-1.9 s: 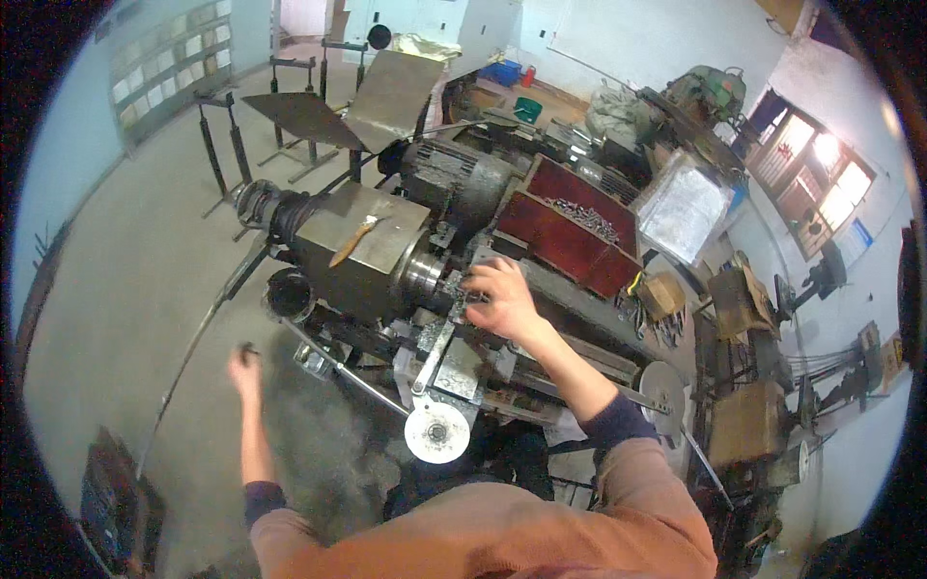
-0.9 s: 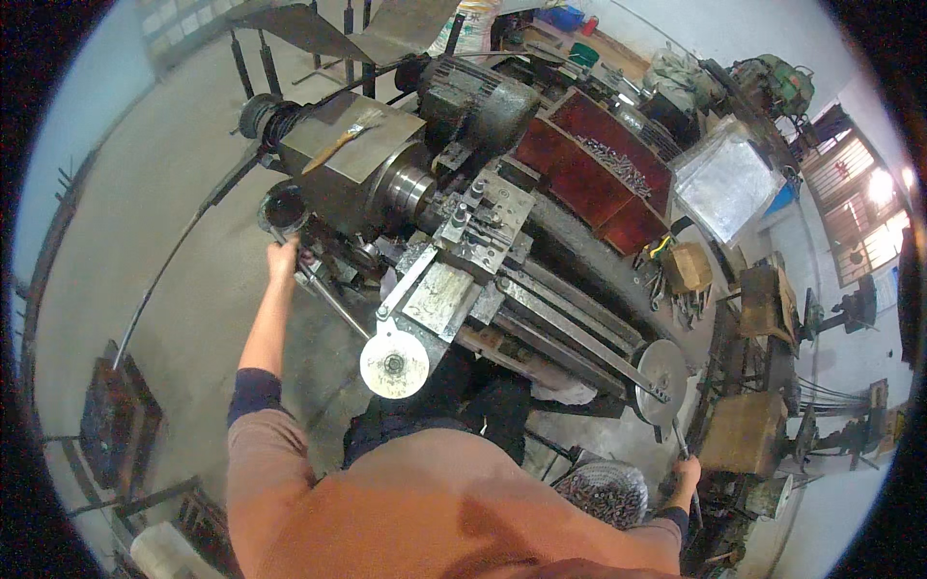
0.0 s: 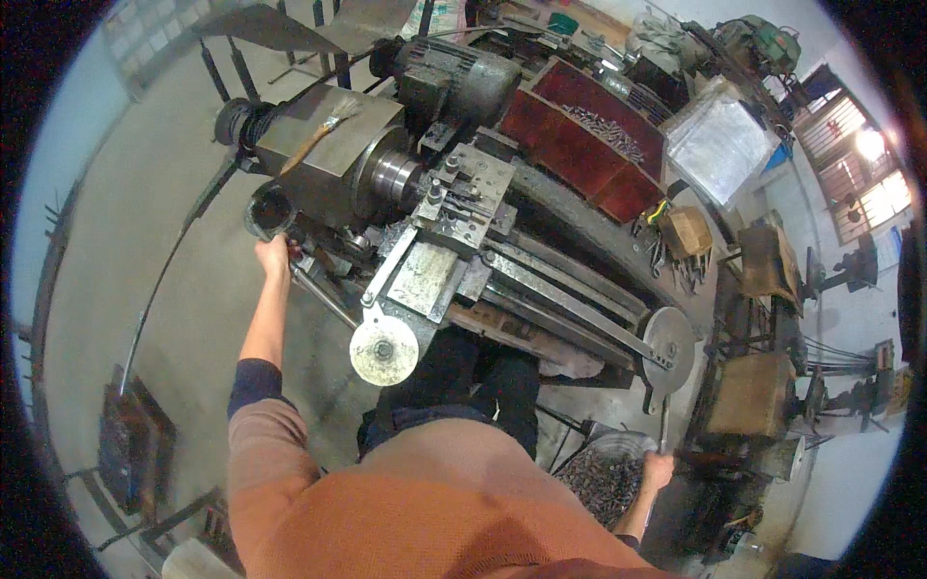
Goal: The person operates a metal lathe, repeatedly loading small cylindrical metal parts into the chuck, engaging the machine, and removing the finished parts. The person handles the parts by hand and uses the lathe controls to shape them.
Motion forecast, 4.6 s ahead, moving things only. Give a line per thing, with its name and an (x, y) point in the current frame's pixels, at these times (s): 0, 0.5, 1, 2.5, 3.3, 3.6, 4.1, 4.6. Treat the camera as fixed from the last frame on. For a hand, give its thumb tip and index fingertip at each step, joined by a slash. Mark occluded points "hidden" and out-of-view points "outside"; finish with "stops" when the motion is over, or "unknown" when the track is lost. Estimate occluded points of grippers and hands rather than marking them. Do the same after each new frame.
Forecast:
long curved steel clamping lever: (177, 243) (177, 243) (177, 243) (177, 243) (159, 256) (200, 262) (176, 286) (176, 286)
steel feed lever with pale disc: (323, 295) (319, 287) (300, 348) stops
steel feed lever with grey disc: (665, 427) (686, 417) (666, 426) (702, 411) stops
small cylindrical metal part: (413, 184) (413, 184) (413, 184) (413, 184) (405, 179) (401, 177) (390, 201) (396, 205)
left hand: (284, 234)/(282, 235) (274, 227)/(278, 233) (223, 325)/(227, 327) (303, 264)/(296, 260) (150, 265)/(140, 262) (202, 308)/(184, 318) (377, 192)/(396, 201) (373, 206)/(373, 217)
right hand: (654, 455)/(661, 459) (685, 431)/(697, 434) (661, 450)/(664, 458) (653, 442)/(663, 434) (411, 187)/(412, 176) (404, 185)/(412, 175) (416, 245)/(392, 217) (425, 232)/(409, 215)

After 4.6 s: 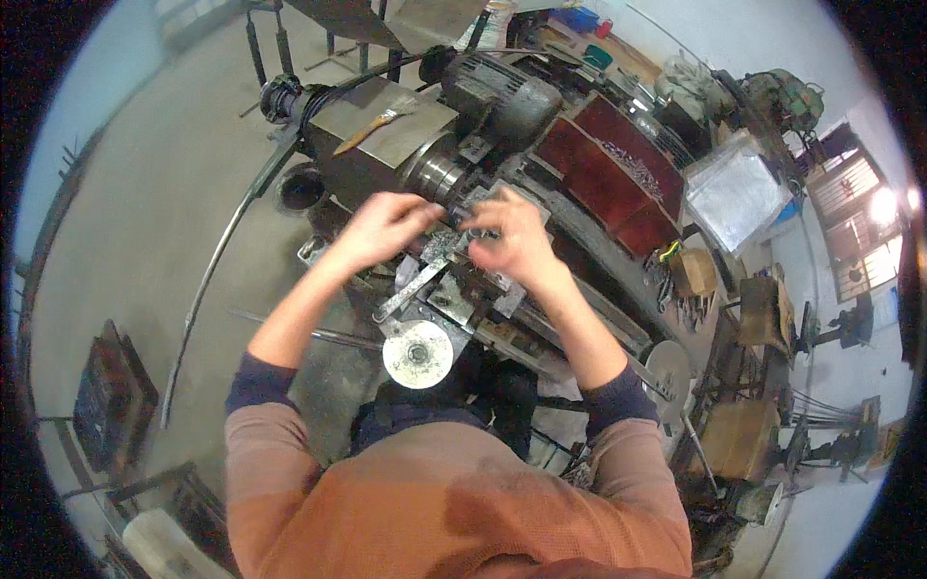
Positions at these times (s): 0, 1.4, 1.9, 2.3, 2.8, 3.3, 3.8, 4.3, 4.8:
long curved steel clamping lever: (219, 255) (195, 204) (199, 213) stops
steel feed lever with pale disc: (333, 336) (333, 336) (333, 336) (333, 336) (322, 335) (323, 328) (326, 323) (351, 289) (349, 289)
steel feed lever with grey disc: (697, 441) (697, 441) (697, 441) (692, 441) (659, 448) (653, 447) (670, 444) (657, 448) (670, 442)
small cylindrical metal part: (456, 216) (470, 197) (470, 197) (470, 197) hidden hidden hidden hidden hidden
left hand: (437, 213)/(430, 223) (220, 204)/(213, 188) (296, 243)/(296, 239) (257, 278)/(252, 272) (235, 284)/(232, 286) (234, 268)/(233, 267) (253, 275)/(253, 276) (309, 214)/(308, 217) (307, 214)/(307, 218)
right hand: (480, 246)/(467, 228) (528, 206)/(521, 183) (672, 388)/(677, 373) (682, 438)/(689, 431) (647, 471)/(656, 469) (638, 466)/(645, 467) (665, 456)/(677, 451) (645, 467)/(650, 475) (667, 456)/(676, 458)

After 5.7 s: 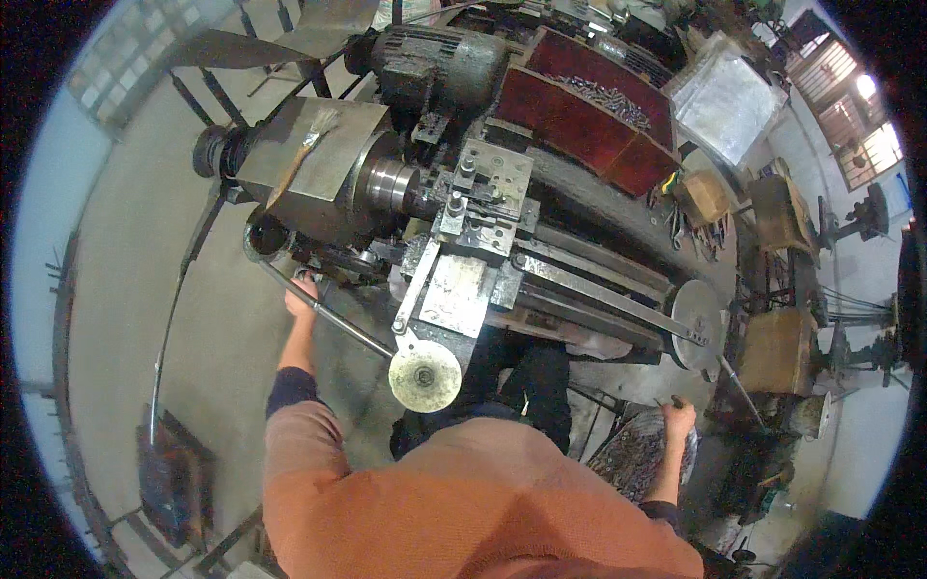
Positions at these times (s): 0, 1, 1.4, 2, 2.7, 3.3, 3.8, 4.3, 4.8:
long curved steel clamping lever: (178, 287) (179, 293) (209, 312) (207, 303) (207, 303) (207, 303) (207, 303) (207, 303) (207, 319)
small cylindrical metal part: hidden (407, 178) (550, 247) (707, 346) hidden hidden hidden hidden hidden
small cylindrical metal part: hidden hidden hidden hidden hidden (618, 335) (508, 295) (430, 183) (430, 180)
left hand: (307, 273)/(299, 284) (168, 321)/(164, 329) (219, 359)/(208, 371) (365, 279)/(360, 271) (348, 269)/(342, 260) (452, 281)/(446, 258) (508, 297)/(488, 304) (220, 291)/(212, 283) (210, 351)/(198, 347)
right hand: (668, 406)/(678, 398) (425, 200)/(426, 185) (473, 176)/(484, 167) (712, 359)/(719, 342) (646, 428)/(654, 428) (605, 370)/(612, 344) (526, 335)/(517, 313) (440, 201)/(441, 189) (433, 195)/(436, 185)

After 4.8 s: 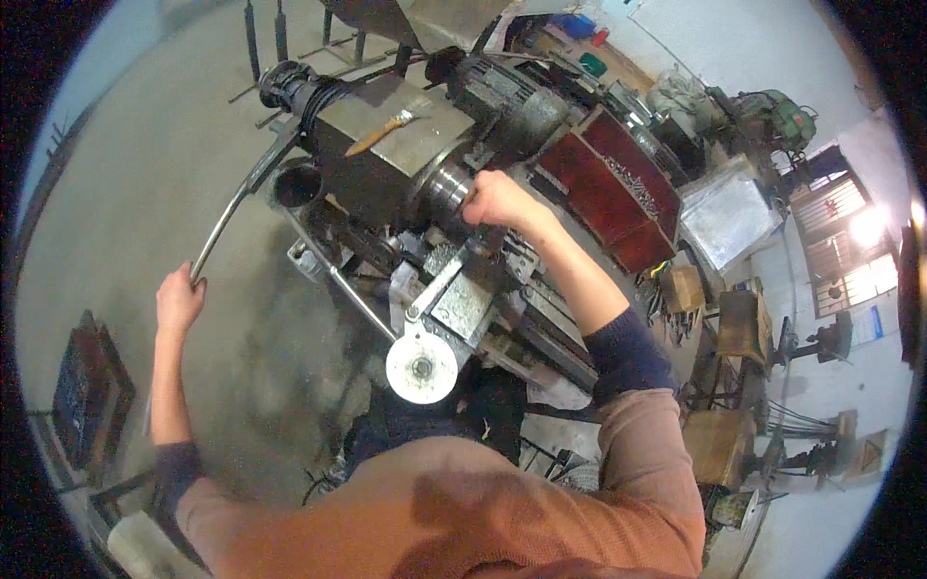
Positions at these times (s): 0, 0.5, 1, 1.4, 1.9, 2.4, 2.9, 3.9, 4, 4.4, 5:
long curved steel clamping lever: (207, 249) (172, 198) (175, 207) stops
steel feed lever with pale disc: (350, 291) (350, 291) (350, 291) (350, 291) (347, 299) (348, 297) (327, 286) (320, 342) (318, 341) (314, 340) (324, 346)
steel feed lever with grey disc: (683, 456) (683, 456) (683, 456) (674, 439) (652, 457) (644, 456) (656, 452) (644, 455) (646, 453) (677, 442) (684, 450)
left hand: (198, 282)/(187, 274) (149, 219)/(146, 213) (287, 259)/(288, 248) (275, 249)/(269, 244) (305, 220)/(305, 221) (304, 215)/(302, 215) (279, 209)/(274, 211) (222, 296)/(216, 290) (221, 298)/(218, 294) (217, 299)/(208, 298) (310, 245)/(302, 244)
right hand: (471, 211)/(473, 204) (476, 211)/(475, 205) (568, 276)/(568, 249) (676, 411)/(682, 398) (643, 477)/(649, 481) (627, 479)/(632, 486) (648, 467)/(655, 472) (626, 482)/(629, 490) (628, 479)/(633, 489) (674, 455)/(679, 458) (616, 466)/(632, 459)

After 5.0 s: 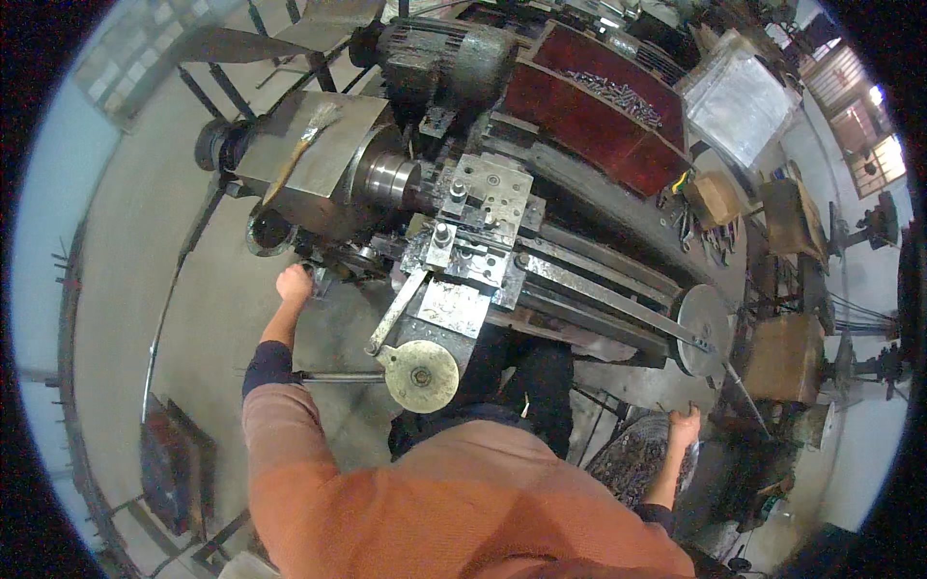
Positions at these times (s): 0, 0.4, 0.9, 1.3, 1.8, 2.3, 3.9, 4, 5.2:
long curved steel clamping lever: (174, 284) (174, 284) (163, 308) (209, 316) (191, 367) (191, 367) (172, 295) stops
steel feed lever with grey disc: (742, 391) (742, 391) (742, 391) (742, 391) (742, 391) (742, 391) hidden hidden (716, 392)
small cylindrical metal part: (430, 188) (430, 188) (414, 182) (413, 179) (417, 208) (410, 231) (431, 184) (429, 194) (429, 194)
left hand: (312, 269)/(305, 270) (301, 282)/(296, 275) (163, 319)/(153, 313) (222, 338)/(209, 348) (396, 221)/(420, 224) (397, 240)/(400, 238) (191, 271)/(183, 260) (208, 273)/(199, 262) (241, 358)/(244, 360)
right hand: (678, 413)/(695, 402) (721, 353)/(733, 340) (423, 195)/(422, 182) (416, 191)/(424, 177) (434, 269)/(414, 247) (431, 283)/(411, 257) (435, 199)/(432, 182) (449, 198)/(442, 178) (713, 412)/(719, 411)

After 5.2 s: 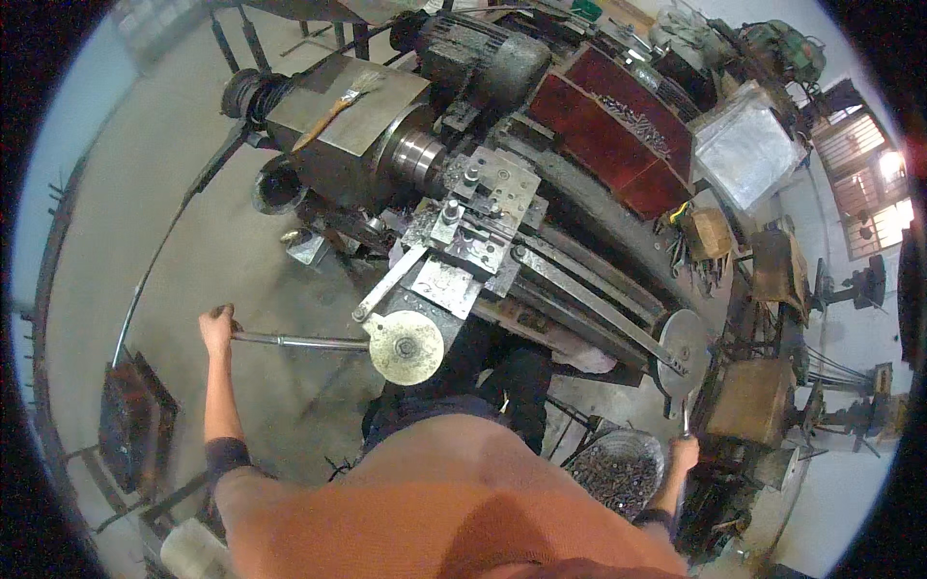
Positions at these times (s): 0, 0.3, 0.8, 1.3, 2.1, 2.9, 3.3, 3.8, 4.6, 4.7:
long curved steel clamping lever: (169, 232) (169, 232) (169, 232) (169, 232) (169, 232) (169, 232) (169, 232) (168, 236) (214, 228) (214, 228)
steel feed lever with pale disc: (307, 342) (310, 333) (305, 329) (341, 283) (339, 285) (331, 280) stops
steel feed lever with grey disc: (685, 420) (666, 427) (678, 424) (684, 425) (702, 411) (709, 424) stops
steel lathe carriage with tool holders: (475, 237) (473, 241) (470, 238) (484, 219) (484, 214) (480, 224) stops
small cylindrical metal part: (446, 175) (446, 175) (446, 175) (446, 175) (446, 175) (446, 175) (446, 175) (481, 193) (550, 232) (576, 241)
left hand: (227, 305)/(229, 308) (224, 284)/(225, 282) (224, 295)/(227, 293) (290, 215)/(293, 217) (293, 212)/(296, 215) (309, 237)/(302, 240) (302, 253)/(296, 244) (165, 237)/(153, 236) (223, 249)/(228, 243) (221, 250)/(224, 244)
right hand: (679, 440)/(686, 440) (653, 451)/(660, 450) (666, 444)/(676, 446) (678, 434)/(681, 443) (700, 420)/(707, 423) (639, 424)/(653, 417) (679, 373)/(689, 360) (434, 183)/(437, 169) (549, 285)/(546, 243) (566, 295)/(567, 251)

